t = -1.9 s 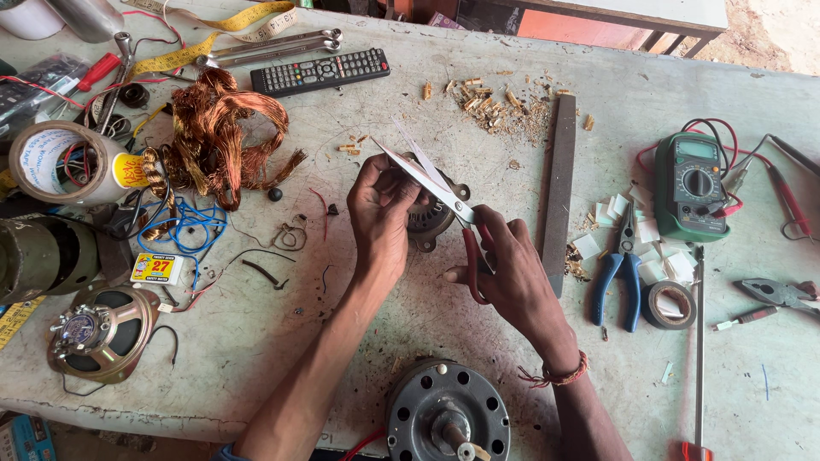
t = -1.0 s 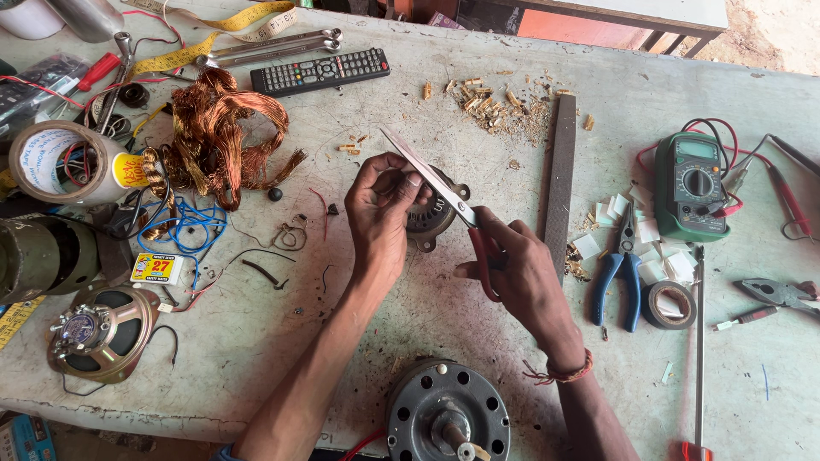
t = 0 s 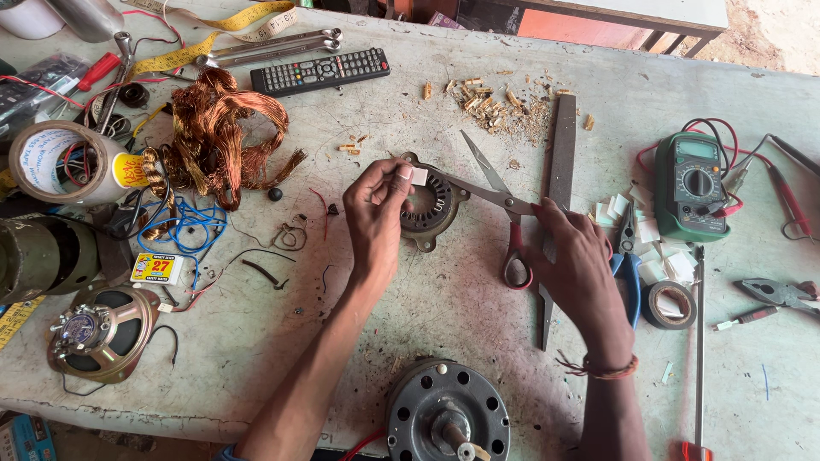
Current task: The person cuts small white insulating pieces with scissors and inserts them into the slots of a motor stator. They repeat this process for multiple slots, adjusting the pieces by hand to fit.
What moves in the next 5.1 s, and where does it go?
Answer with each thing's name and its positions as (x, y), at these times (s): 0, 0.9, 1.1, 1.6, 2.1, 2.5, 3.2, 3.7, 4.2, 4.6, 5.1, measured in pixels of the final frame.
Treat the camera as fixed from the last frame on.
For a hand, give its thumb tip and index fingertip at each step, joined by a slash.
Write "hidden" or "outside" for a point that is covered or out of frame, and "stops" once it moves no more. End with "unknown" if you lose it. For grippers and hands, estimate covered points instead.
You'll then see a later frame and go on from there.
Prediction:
red-handled scissors: (510, 202) (506, 198) (506, 198) (506, 198) (506, 198) (506, 198) (518, 204) (530, 208) stops
small white insulating piece: (418, 177) (462, 211) (472, 219) (474, 211) (468, 212) hidden hidden hidden (453, 220) (455, 219) hidden
left hand: (406, 170)/(411, 166) (463, 211)/(465, 203) (470, 215)/(469, 217) (466, 205)/(463, 207) (462, 206)/(465, 207) (446, 190)/(448, 185) (423, 182)/(399, 165) (437, 188)/(409, 164) stops
right hand: (524, 248)/(541, 200) (486, 214)/(486, 211) (489, 217)/(487, 217) (491, 214)/(478, 202) (473, 218)/(473, 206) (487, 215)/(484, 208) (455, 218)/(459, 210) (458, 219)/(462, 205) (458, 226)/(465, 219) (463, 224)/(463, 214) (458, 225)/(459, 215)

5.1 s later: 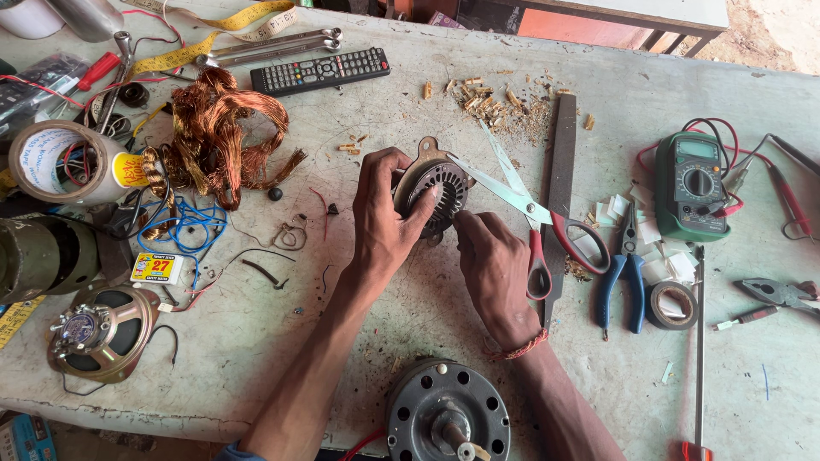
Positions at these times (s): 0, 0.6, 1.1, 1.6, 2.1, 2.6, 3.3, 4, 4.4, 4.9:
slotted round motor stator: (433, 195) (434, 192) (429, 190) (421, 191) (443, 201) (464, 226) (447, 197) stops
left hand: (433, 187)/(405, 160) (436, 187)/(410, 158) (427, 183)/(408, 160) (416, 184)/(404, 159) (438, 213)/(429, 184) (461, 274)/(455, 200) (421, 187)/(417, 168) (427, 176)/(433, 177) (429, 178)/(433, 182) (434, 177)/(437, 182)
right hand: (458, 225)/(459, 215) (454, 219)/(461, 217) (453, 217)/(473, 186) (454, 217)/(480, 173) (451, 226)/(485, 190) (488, 209)/(504, 196) (462, 224)/(498, 165) (463, 217)/(495, 169) (463, 219)/(474, 187) (470, 218)/(474, 188)

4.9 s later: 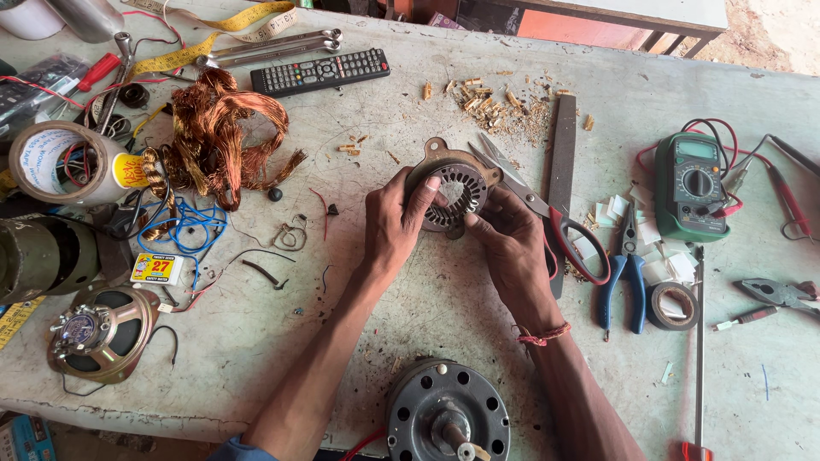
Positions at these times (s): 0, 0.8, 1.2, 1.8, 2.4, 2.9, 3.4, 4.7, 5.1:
slotted round motor stator: (448, 191) (477, 213) (487, 219) (454, 199) (441, 212) stops
left hand: (435, 178)/(438, 182) (477, 245)/(455, 207) (492, 261)/(482, 224) (435, 197)/(423, 191) (424, 182)/(393, 216) (406, 169)/(391, 205) (489, 238)/(475, 203) (480, 223)/(473, 196) (458, 197)/(462, 192)
right hand: (470, 219)/(474, 188) (474, 218)/(495, 183) (491, 211)/(506, 179) (461, 223)/(489, 201) (564, 193)/(570, 187) (584, 213)/(596, 213) (588, 217)/(607, 190) (628, 189)/(613, 190) (483, 211)/(484, 196)

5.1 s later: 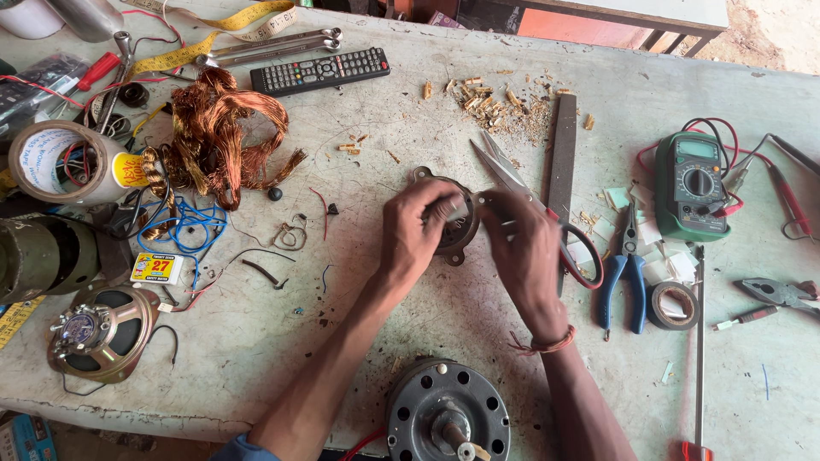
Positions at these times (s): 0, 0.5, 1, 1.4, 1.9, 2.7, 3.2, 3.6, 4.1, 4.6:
red-handled scissors: (529, 199) (521, 201) (512, 200) (510, 193) (483, 197) (461, 207) (462, 209) (460, 208) (463, 203) (457, 198)
small white insulating piece: (459, 209) (438, 182) (429, 173) (427, 170) (422, 164) (397, 159) (398, 160) (399, 164) (416, 170) (421, 170)
left hand: (458, 197)/(462, 192) (433, 180)/(436, 171) (434, 172)/(433, 164) (431, 174)/(429, 159) (429, 169)/(421, 158) (415, 164)/(405, 153) (415, 165)/(409, 154) (412, 166)/(406, 156) (428, 175)/(423, 165) (430, 175)/(424, 163)
right hand: (483, 211)/(485, 196) (532, 223)/(539, 206) (525, 257)/(533, 214) (526, 244)/(540, 193) (450, 272)/(497, 199) (460, 242)/(476, 208) (453, 264)/(474, 208) (459, 260)/(469, 206) (469, 239)/(473, 196) (467, 234)/(468, 196)

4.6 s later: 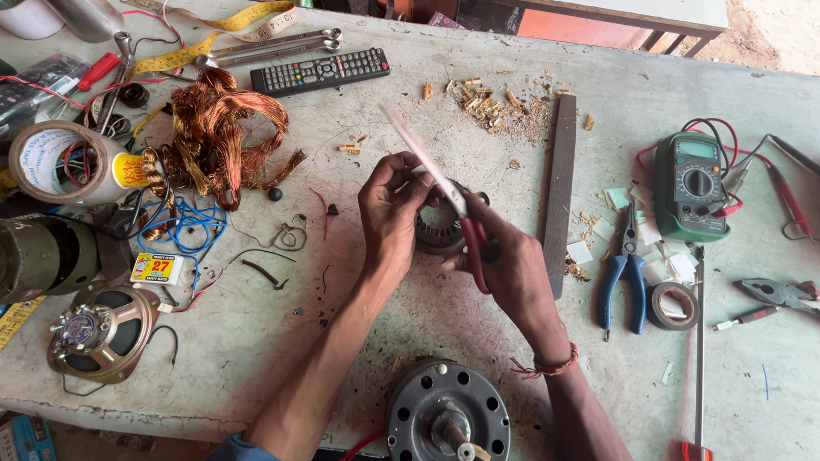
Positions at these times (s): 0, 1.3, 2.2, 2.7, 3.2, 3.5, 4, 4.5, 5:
red-handled scissors: (456, 199) (555, 182) stops
small white insulating piece: (420, 170) (438, 178) (473, 205) (470, 211) (473, 220) (473, 215) (469, 219) (470, 201) (474, 205)
left hand: (429, 175)/(423, 163) (435, 179)/(436, 170) (472, 208)/(471, 197) (464, 211)/(470, 201) (472, 217)/(469, 215) (468, 216)/(469, 204) (469, 207)/(465, 199) (465, 209)/(467, 183) (466, 210)/(470, 202)
right hand: (466, 234)/(468, 196) (552, 228)/(578, 200) (482, 220)/(487, 201) (482, 217)/(486, 213) (494, 219)/(494, 218) (495, 217)/(489, 212) (484, 219)/(487, 216) (477, 211)/(480, 194) (480, 208)/(486, 202)

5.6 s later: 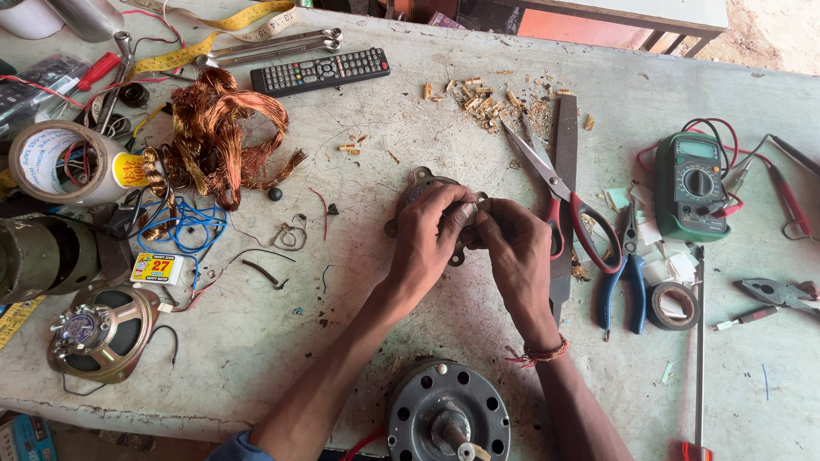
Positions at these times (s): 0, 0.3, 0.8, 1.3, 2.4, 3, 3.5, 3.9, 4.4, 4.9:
small white insulating piece: (470, 211) (471, 216) (470, 212) (475, 214) (471, 208) (482, 216) (485, 227) (475, 213) stops
left hand: (466, 206)/(470, 197) (472, 208)/(476, 204) (465, 206)/(483, 193) (470, 210)/(470, 202) (461, 209)/(471, 199) (478, 217)/(483, 201) (481, 220)/(478, 211) (472, 209)/(471, 204) (471, 214)/(470, 213) (472, 221)/(473, 209)
right hand: (479, 215)/(473, 208) (478, 215)/(472, 216) (479, 214)/(486, 207) (488, 213)/(486, 207) (483, 212)/(488, 211) (499, 221)/(499, 214) (489, 229)/(485, 223) (484, 220)/(478, 208) (483, 220)/(477, 219) (487, 219)/(481, 218)

